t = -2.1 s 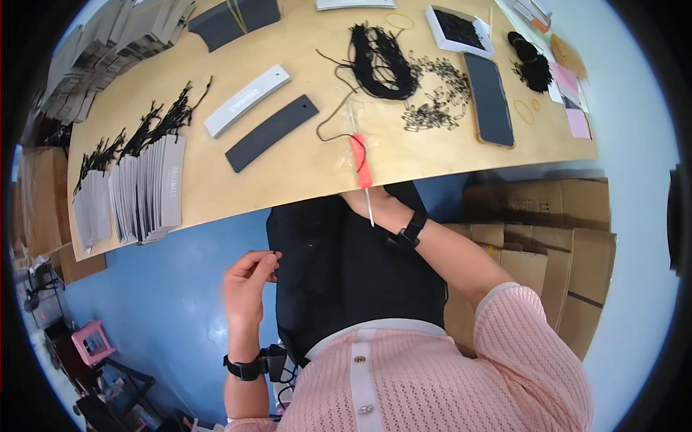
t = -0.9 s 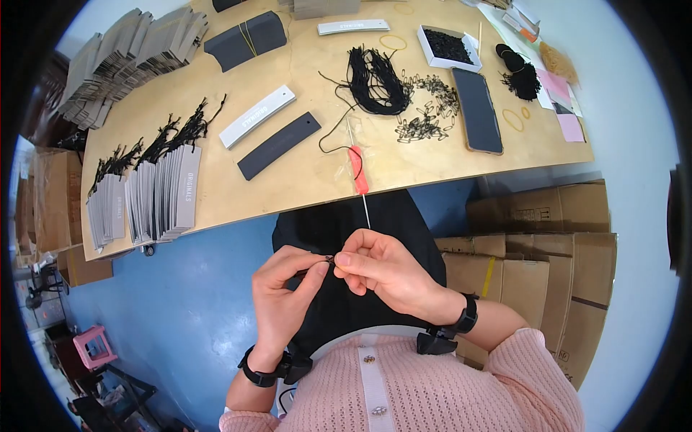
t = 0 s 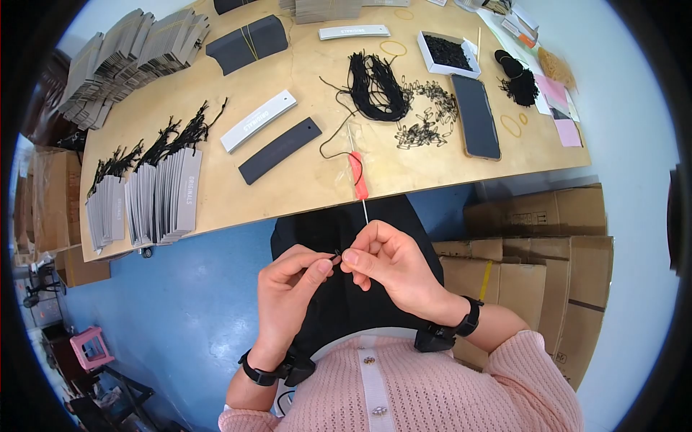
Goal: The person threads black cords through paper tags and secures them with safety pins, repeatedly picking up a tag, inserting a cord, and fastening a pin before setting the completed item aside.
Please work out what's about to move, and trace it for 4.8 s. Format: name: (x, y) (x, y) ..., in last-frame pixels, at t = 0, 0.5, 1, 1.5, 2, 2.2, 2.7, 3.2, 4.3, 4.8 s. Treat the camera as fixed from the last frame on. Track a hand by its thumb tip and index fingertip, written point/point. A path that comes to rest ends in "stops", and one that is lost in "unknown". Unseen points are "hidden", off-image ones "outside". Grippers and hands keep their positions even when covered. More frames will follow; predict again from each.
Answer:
black cord: (334, 259) (333, 253) (335, 245) (348, 226) (367, 218) (367, 220) hidden hidden (353, 217) (354, 218)
left hand: (328, 264)/(334, 258) (326, 257)/(333, 252) (328, 251)/(337, 249) (324, 245)/(332, 242) (357, 229)/(359, 214) (354, 232)/(356, 219) (354, 232)/(358, 224) (344, 235)/(347, 226) (348, 223)/(349, 210) (348, 226)/(350, 210)
right hand: (348, 253)/(353, 255) (342, 246)/(347, 249) (350, 247)/(347, 229) (368, 214)/(375, 208) (374, 226)/(384, 218) (377, 225)/(386, 218) (375, 225)/(363, 211) (362, 234)/(360, 216) (364, 222)/(373, 208) (361, 225)/(368, 217)

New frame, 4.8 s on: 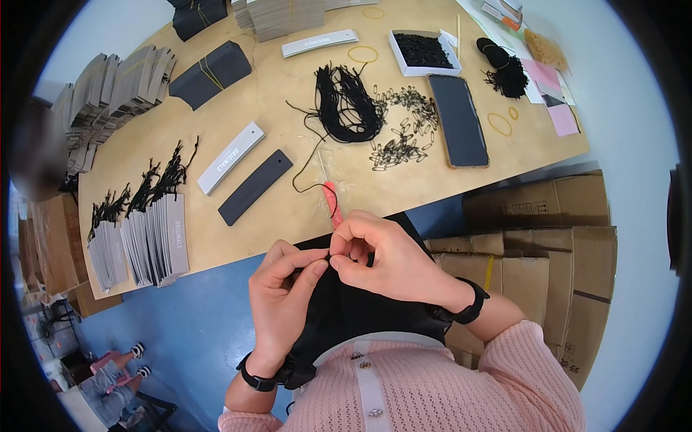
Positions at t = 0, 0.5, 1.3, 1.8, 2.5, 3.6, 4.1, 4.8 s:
black cord: (329, 258) (354, 258) (355, 259) (363, 261) (364, 266) (369, 268) (360, 266) (355, 271)
light gray paper tag: (230, 157) (230, 157) (230, 157) (233, 148) (258, 172) (330, 273) (331, 259) (342, 277)
black paper tag: (255, 187) (255, 187) (255, 187) (255, 187) (263, 182) (330, 277) (330, 262) (342, 275)
left hand: (324, 265)/(324, 250) (328, 272)/(336, 257) (314, 251)/(316, 235) (235, 155)/(225, 139) (262, 176)/(254, 156) (340, 276)/(334, 255) (338, 259)/(343, 244) (343, 280)/(348, 270)
right hand: (336, 265)/(341, 257) (362, 259)/(365, 257) (363, 271)/(361, 263) (381, 263)/(378, 259) (383, 272)/(379, 267) (386, 277)/(385, 270) (370, 269)/(375, 265) (362, 284)/(370, 279)

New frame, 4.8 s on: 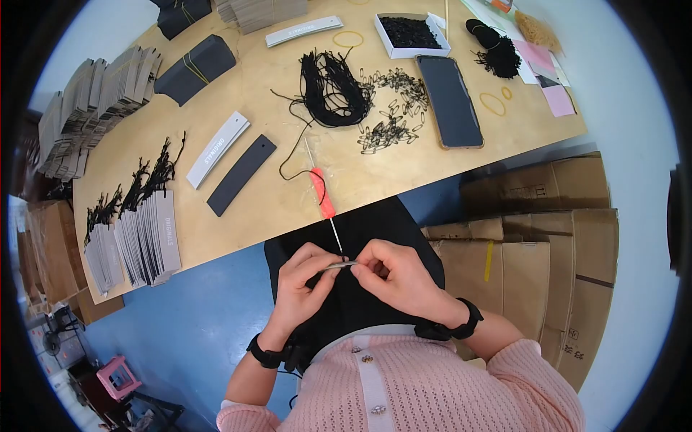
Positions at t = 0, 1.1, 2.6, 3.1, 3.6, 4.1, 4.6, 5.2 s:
black cord: (347, 259) (332, 271) (307, 286) (322, 239) (153, 152) hidden hidden hidden
light gray paper tag: (335, 267) (302, 291) (288, 283) (273, 289) (144, 199) (167, 228) stops
black cord: (285, 160) (285, 160) (285, 160) (285, 160) (285, 160) (285, 160) (281, 234) (328, 246)
left hand: (336, 270)/(340, 259) (304, 292)/(314, 276) (290, 281)/(297, 268) (279, 290)/(276, 255) (145, 204)/(134, 163) (225, 226)/(213, 190) (260, 168)/(283, 158) (312, 236)/(327, 224)
right hand: (355, 273)/(363, 267) (351, 243)/(341, 258) (316, 295)/(312, 273) (365, 209)/(366, 199) (332, 219)/(330, 197) (308, 176)/(307, 170) (384, 362)/(361, 364) (343, 247)/(346, 243)

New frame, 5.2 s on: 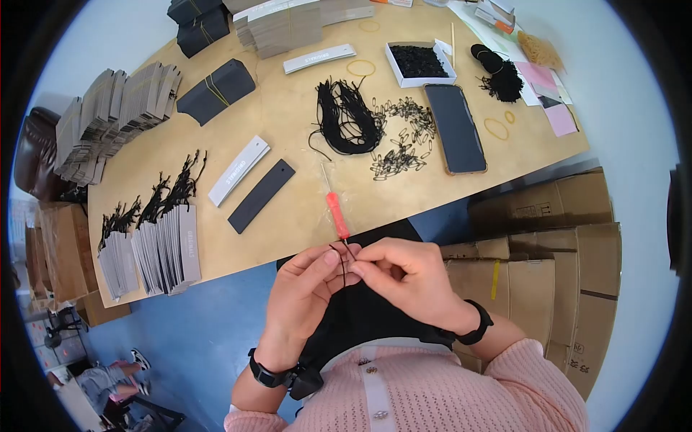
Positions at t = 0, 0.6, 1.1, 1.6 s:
left hand: (328, 255)/(342, 244) (336, 254)/(348, 240) (343, 263)/(342, 237) (333, 258)/(335, 254)
right hand: (357, 265)/(360, 262) (354, 279)/(355, 272) (369, 261)/(369, 247) (387, 189)/(390, 182)

